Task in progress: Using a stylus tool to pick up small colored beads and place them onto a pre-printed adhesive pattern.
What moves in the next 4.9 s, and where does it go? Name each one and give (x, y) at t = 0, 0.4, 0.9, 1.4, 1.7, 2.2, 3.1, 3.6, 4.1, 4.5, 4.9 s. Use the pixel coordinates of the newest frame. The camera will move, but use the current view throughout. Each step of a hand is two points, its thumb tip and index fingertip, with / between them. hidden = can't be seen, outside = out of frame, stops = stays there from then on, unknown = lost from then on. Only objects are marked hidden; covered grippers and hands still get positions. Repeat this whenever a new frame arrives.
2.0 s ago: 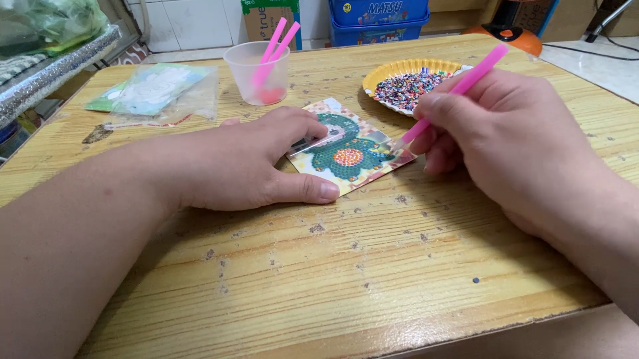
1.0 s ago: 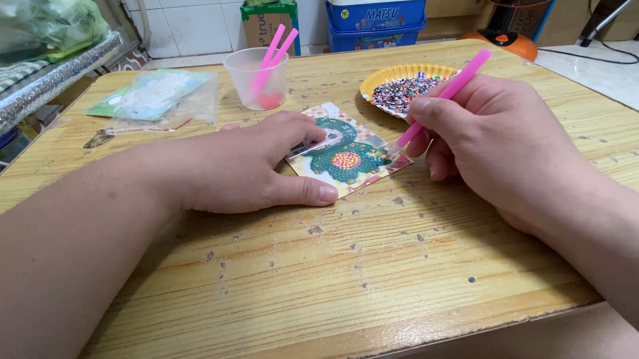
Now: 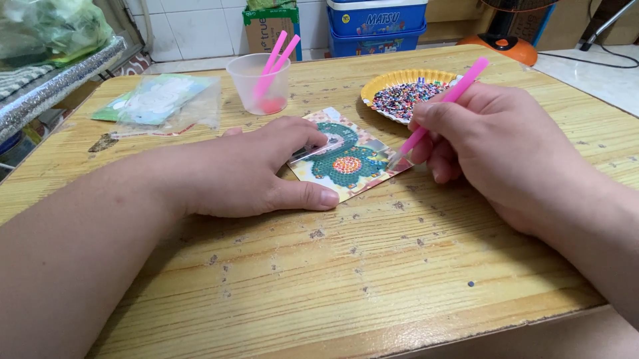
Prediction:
pink stylus pen: (440, 110) (460, 98) (495, 44) (498, 45) (506, 46) (515, 44) (501, 42) (496, 41) (487, 39) (493, 39) (483, 46)
right hand: (418, 104)/(411, 147) (443, 87)/(434, 121) (488, 30)/(476, 49) (492, 27)/(477, 51) (506, 24)/(497, 40) (523, 14)/(504, 38) (483, 34)/(468, 53) (491, 22)/(481, 49) (482, 23)/(472, 44) (489, 30)/(480, 45) (478, 37)/(468, 51)

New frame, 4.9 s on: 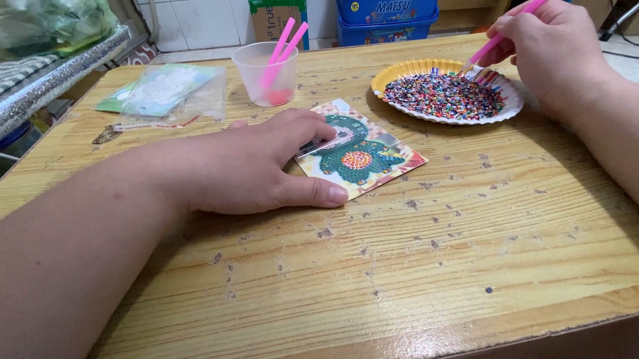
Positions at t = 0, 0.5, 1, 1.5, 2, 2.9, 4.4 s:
pink stylus pen: (505, 32) (497, 36) (511, 28) (432, 26) (366, 53) (351, 55) (451, 105)
right hand: (500, 23)/(488, 37) (487, 30)/(483, 38) (516, 19)/(502, 27) (440, 4)/(427, 26) (353, 39)/(352, 51) (337, 52)/(338, 63) (432, 100)/(417, 119)

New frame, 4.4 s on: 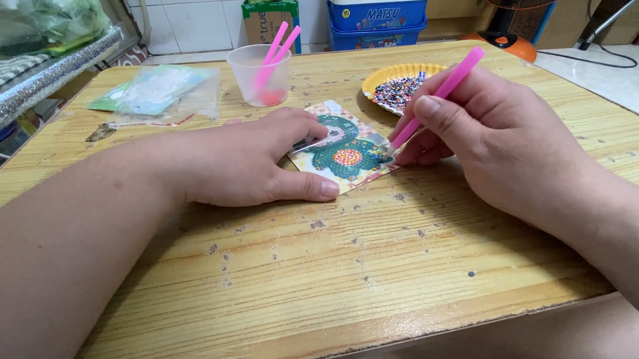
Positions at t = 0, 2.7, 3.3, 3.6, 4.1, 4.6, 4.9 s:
pink stylus pen: (434, 103) hidden (533, 36) (529, 52) (519, 55) (523, 54) (511, 34)

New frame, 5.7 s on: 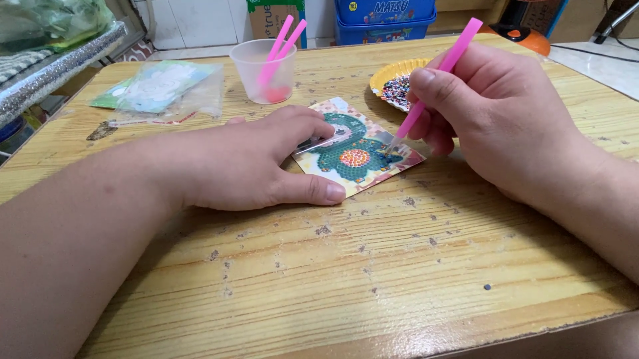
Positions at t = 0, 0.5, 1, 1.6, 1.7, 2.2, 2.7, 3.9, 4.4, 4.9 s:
pink stylus pen: (434, 86) (431, 88) (434, 85) (463, 60) (495, 38) (575, 20) (537, 46) (545, 52) (541, 57) (538, 60)
right hand: (414, 76)/(413, 115) (410, 78)/(407, 118) (413, 75)/(416, 117) (453, 40)/(445, 72) (506, 11)/(487, 48) (578, 18)/(555, 26) (541, 31)/(535, 51) (549, 41)/(540, 50) (547, 45)/(544, 52) (540, 48)/(546, 55)

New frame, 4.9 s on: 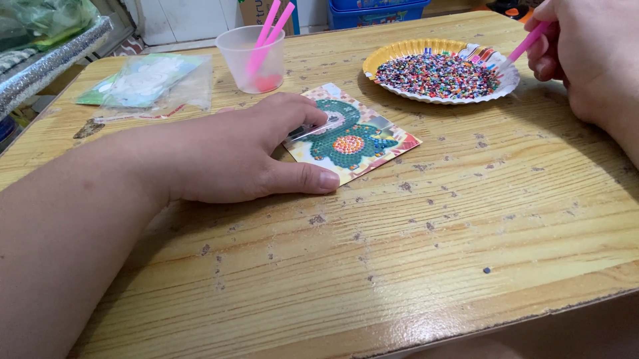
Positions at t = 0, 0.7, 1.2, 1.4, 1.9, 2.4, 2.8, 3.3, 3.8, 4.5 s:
pink stylus pen: (535, 34) (526, 26) (512, 30) (511, 32) (520, 29) (567, 4) (479, 49) (450, 75) (447, 77) (459, 69)
right hand: (537, 21)/(544, 28) (526, 12)/(520, 23) (506, 21)/(506, 31) (504, 22)/(504, 33) (524, 13)/(518, 26) (561, 1)/(566, 9) (455, 44)/(442, 68) (423, 75)/(416, 103) (420, 77)/(409, 121) (433, 68)/(423, 100)

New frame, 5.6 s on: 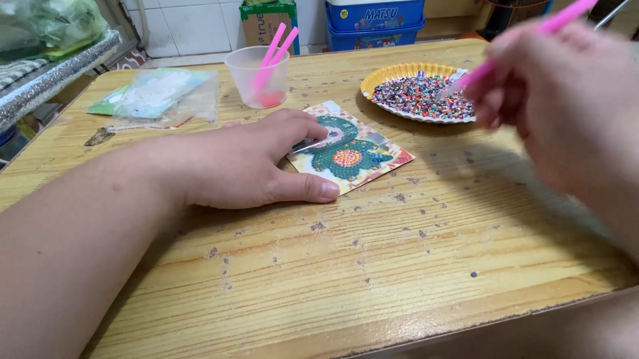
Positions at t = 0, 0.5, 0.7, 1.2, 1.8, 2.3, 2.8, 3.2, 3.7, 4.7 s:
pink stylus pen: (513, 50) (478, 32) (472, 41) (470, 47) (466, 48) (462, 51) (465, 51) (478, 33) (470, 78) (441, 102)
right hand: (491, 51)/(484, 77) (483, 27)/(472, 38) (472, 36)/(465, 50) (472, 37)/(462, 58) (466, 36)/(464, 56) (459, 46)/(457, 70) (463, 42)/(464, 62) (504, 32)/(473, 39) (471, 65)/(456, 91) (420, 89)/(415, 122)

